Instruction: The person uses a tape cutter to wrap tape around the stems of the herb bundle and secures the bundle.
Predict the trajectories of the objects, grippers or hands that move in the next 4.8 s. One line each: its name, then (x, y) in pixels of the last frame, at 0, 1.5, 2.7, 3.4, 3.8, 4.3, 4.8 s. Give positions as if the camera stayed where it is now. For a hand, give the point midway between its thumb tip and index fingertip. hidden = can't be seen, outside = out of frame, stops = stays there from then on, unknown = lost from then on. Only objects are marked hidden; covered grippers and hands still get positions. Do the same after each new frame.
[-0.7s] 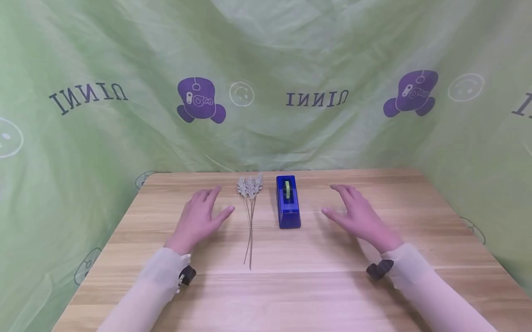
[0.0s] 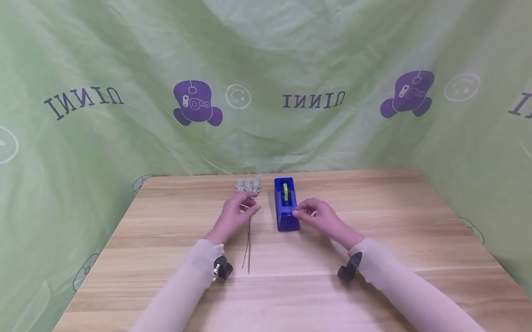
left hand: (259, 202) (280, 198) stops
right hand: (296, 213) (291, 212) (291, 221) (293, 230) (293, 237) (294, 244) (296, 251)

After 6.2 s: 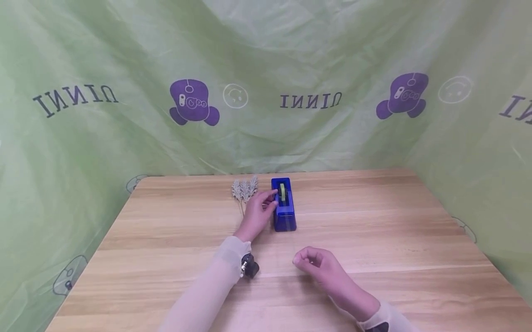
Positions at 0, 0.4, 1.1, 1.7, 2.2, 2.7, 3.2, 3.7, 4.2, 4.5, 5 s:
bundle of dried pale herb sprigs: (244, 196) (244, 196) (246, 203) (247, 203) (245, 202) (243, 200) (236, 198) (238, 217) (241, 247) (260, 250) (285, 245)
left hand: (277, 197) (250, 210) (242, 239) (241, 237) (236, 234) (225, 228) (210, 233) (191, 252) (187, 275) (209, 273) (237, 263)

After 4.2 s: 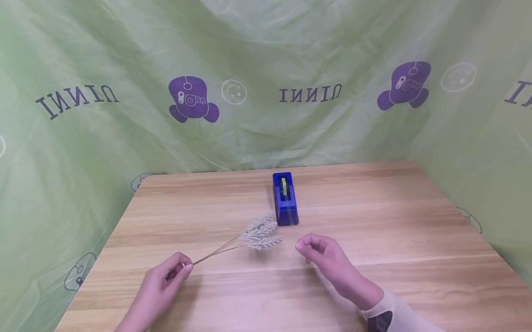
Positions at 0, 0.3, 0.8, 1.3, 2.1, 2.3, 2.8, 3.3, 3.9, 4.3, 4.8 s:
bundle of dried pale herb sprigs: (243, 242) (261, 245) (286, 239) (310, 231) (336, 233) stops
left hand: (191, 270) (212, 268) (239, 258) (264, 249) (287, 244) (287, 244) (286, 243) (287, 244) stops

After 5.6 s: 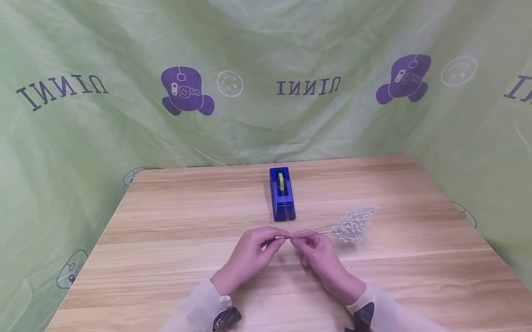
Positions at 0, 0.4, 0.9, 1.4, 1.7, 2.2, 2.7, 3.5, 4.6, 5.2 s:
bundle of dried pale herb sprigs: (332, 230) (332, 230) (334, 233) (335, 235) (342, 235) (348, 234) (346, 235) (345, 234) (355, 237) (352, 235)
right hand: (292, 241) (292, 242) (292, 246) (286, 270) (292, 249) (296, 241) (292, 241) (291, 241) (299, 245) (297, 246)

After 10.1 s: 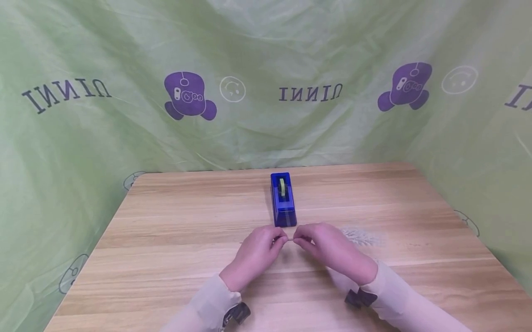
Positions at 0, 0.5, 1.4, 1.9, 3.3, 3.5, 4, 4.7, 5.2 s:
bundle of dried pale herb sprigs: (348, 237) (347, 236) (348, 233) (349, 234) (348, 233) (347, 236) (344, 230) (344, 226) (343, 226)
right hand: (295, 245) (296, 242) (297, 239) (296, 239) (295, 236) (296, 235) stops

